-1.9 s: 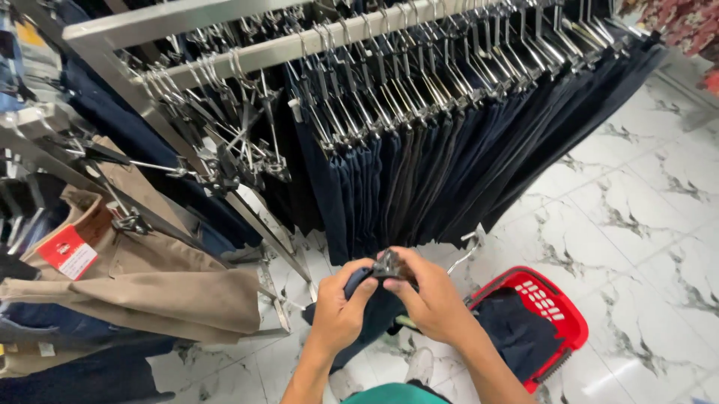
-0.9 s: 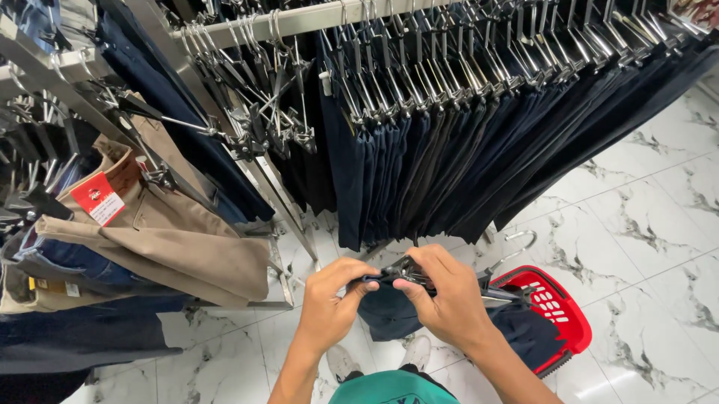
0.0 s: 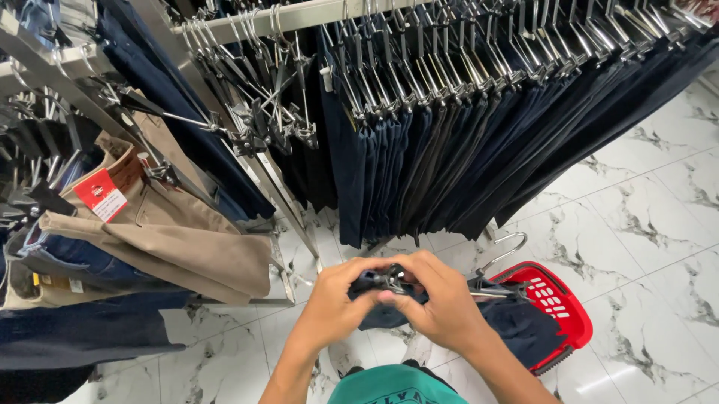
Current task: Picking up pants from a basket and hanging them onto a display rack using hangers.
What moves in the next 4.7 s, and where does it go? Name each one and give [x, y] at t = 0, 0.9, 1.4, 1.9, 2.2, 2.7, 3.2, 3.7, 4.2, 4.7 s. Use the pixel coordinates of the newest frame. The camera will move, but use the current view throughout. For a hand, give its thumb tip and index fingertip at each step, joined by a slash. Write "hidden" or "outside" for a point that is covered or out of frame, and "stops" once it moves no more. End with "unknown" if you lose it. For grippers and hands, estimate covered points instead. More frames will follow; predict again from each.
navy pants with paper tags: [384, 310] [384, 277] [416, 293] [419, 283] [417, 285] [398, 286] [390, 284] [369, 282] [367, 294] [357, 273]
metal clip hanger: [466, 285] [422, 261] [409, 260] [390, 231] [377, 227] [353, 218] [345, 217] [322, 221] [293, 223] [296, 224]
left hand: [384, 291]/[388, 269] [344, 240]/[341, 222] [399, 260]/[416, 250] [386, 225]/[391, 219] [376, 224]/[376, 216] [325, 195]/[346, 211] [322, 199]/[344, 212] [300, 194]/[312, 223] [252, 215]/[287, 218] [244, 225]/[283, 221]
right hand: [382, 299]/[388, 263] [426, 269]/[429, 273] [427, 283]/[422, 255] [460, 280]/[462, 264] [450, 278]/[452, 269] [416, 301]/[429, 297] [396, 310]/[408, 293] [388, 312]/[398, 289] [400, 310]/[402, 281] [379, 327]/[378, 311]

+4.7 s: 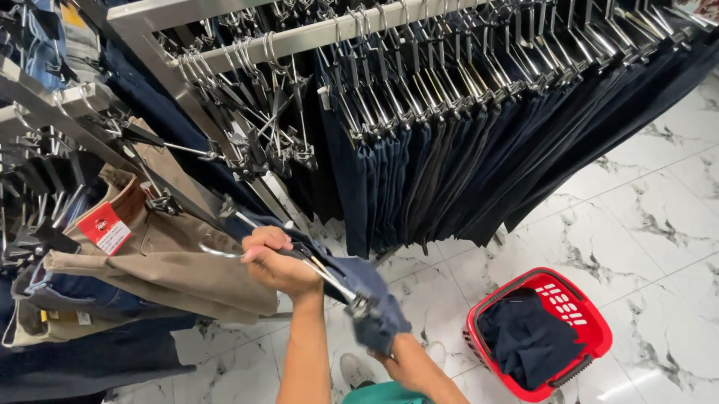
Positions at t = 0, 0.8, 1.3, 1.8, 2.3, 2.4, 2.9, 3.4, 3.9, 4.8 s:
navy pants with paper tags: [359, 294] [336, 292] [417, 291] [412, 294] [388, 295] [391, 287] [420, 276] [421, 282] [396, 286] [332, 249]
metal clip hanger: [292, 252] [383, 278] [495, 264] [497, 256] [420, 262] [432, 250] [447, 237] [435, 245] [431, 246] [337, 205]
left hand: [239, 258]/[280, 250] [408, 267]/[404, 281] [360, 300]/[352, 302] [364, 308]/[363, 288] [334, 297]/[333, 286] [321, 306]/[324, 297] [329, 337]/[334, 332] [322, 333]/[328, 327] [302, 337]/[309, 329] [337, 315]/[336, 291]
right hand: [387, 346]/[385, 328] [408, 302]/[406, 300] [495, 264]/[490, 266] [496, 257]/[491, 260] [423, 275]/[413, 258] [435, 263]/[426, 248] [447, 256]/[438, 237] [440, 254]/[431, 234] [431, 258]/[425, 240] [339, 215]/[344, 217]

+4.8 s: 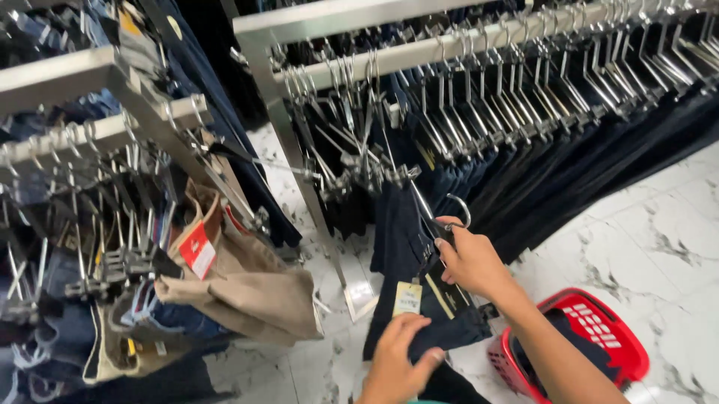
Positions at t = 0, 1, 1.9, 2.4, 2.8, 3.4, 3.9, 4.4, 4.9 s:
navy pants with paper tags: [418, 275] [390, 171] [390, 179] [393, 175] [389, 175] [384, 173] [393, 198] stops
metal clip hanger: [438, 230] [420, 121] [417, 125] [417, 123] [411, 122] [412, 115] [422, 120] [422, 120] hidden
left hand: [439, 347]/[430, 320] [444, 183]/[430, 152] [454, 173]/[435, 147] [453, 154]/[442, 154] [449, 155]/[435, 154] [439, 162]/[425, 145] [445, 176]/[428, 147] [449, 218]/[432, 179] [483, 377]/[493, 368]
right hand: [439, 240]/[439, 242] [416, 100]/[411, 79] [449, 162]/[439, 151] [450, 161]/[438, 151] [451, 160]/[440, 153] [394, 79]/[399, 44] [404, 75]/[424, 38] [452, 244]/[462, 218] outside

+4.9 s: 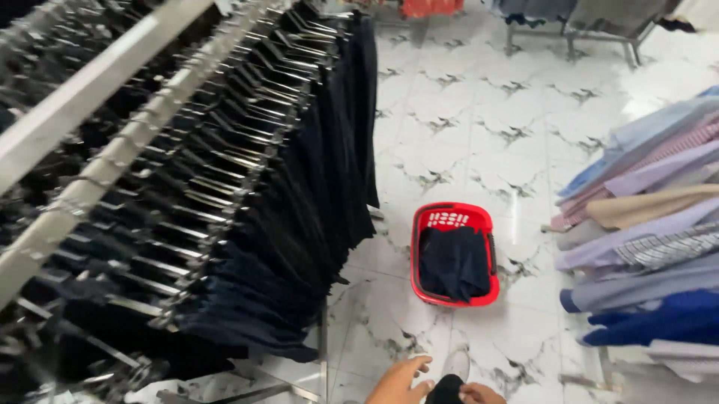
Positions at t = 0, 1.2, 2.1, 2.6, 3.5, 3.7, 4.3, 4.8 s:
dark blue pants with white waistband piping: [454, 264] [454, 264] [492, 241] [520, 195] [662, 121] [629, 198] [587, 376] outside
left hand: [430, 381]/[431, 359] [443, 278]/[441, 265] [449, 278]/[436, 262] [466, 228]/[473, 221] [527, 211]/[482, 192] [499, 232]/[484, 221] outside/[384, 400] outside
right hand: [459, 392]/[459, 389] [444, 276]/[445, 262] [481, 252]/[484, 249] [493, 234]/[506, 203] [520, 164]/[488, 164] [505, 222]/[478, 217] [485, 261]/[473, 258] [433, 341]/[441, 332]

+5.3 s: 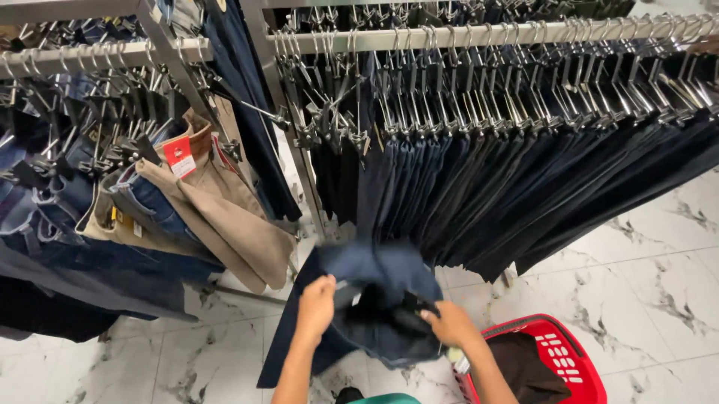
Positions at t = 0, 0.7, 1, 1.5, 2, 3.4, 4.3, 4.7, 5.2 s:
dark blue pants with white waistband piping: [365, 309] [384, 320] [397, 312] [422, 327] [417, 347] [399, 320] [378, 320] [400, 314] [387, 306]
left hand: [327, 274]/[324, 293] [334, 279]/[328, 288] [337, 293]/[335, 293] [372, 305]/[379, 301] [374, 292]/[365, 288] [348, 305]/[336, 335] [360, 315]/[353, 306] [363, 277]/[363, 250] [343, 306]/[349, 270]
right hand: [426, 302]/[432, 310] [442, 282]/[443, 283] [446, 279]/[442, 269] [438, 267]/[431, 261] [424, 289]/[426, 293] [457, 272]/[458, 286] [414, 286]/[403, 282] [431, 280]/[444, 245] [446, 279]/[440, 282]

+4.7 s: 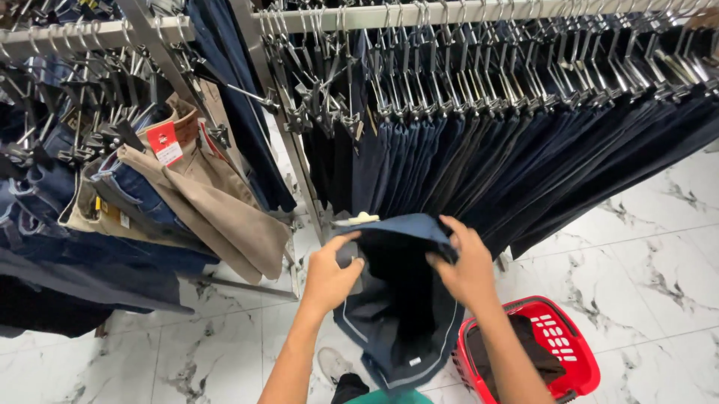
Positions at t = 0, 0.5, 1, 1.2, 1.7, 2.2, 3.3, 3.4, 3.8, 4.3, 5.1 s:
dark blue pants with white waistband piping: [399, 297] [386, 290] [375, 314] [377, 285] [389, 299] [386, 302] [352, 268] [353, 275] [379, 281] [346, 276] [304, 274]
left hand: [361, 262]/[360, 235] [341, 291]/[347, 255] [340, 309]/[324, 273] [341, 288]/[316, 256] [366, 303]/[368, 288] [345, 264]/[345, 274] [266, 262]/[266, 273] [284, 285]/[290, 280] [292, 268]/[293, 251] [380, 323]/[367, 287] [316, 297]/[295, 300]
right hand: [429, 263]/[442, 227] [444, 261]/[439, 265] [433, 273]/[428, 264] [434, 263]/[436, 258] [417, 262]/[405, 252] [443, 307]/[453, 298] [432, 258]/[427, 251] [420, 283]/[412, 276] [450, 250]/[452, 240] [392, 262]/[406, 277] [361, 270]/[356, 264]

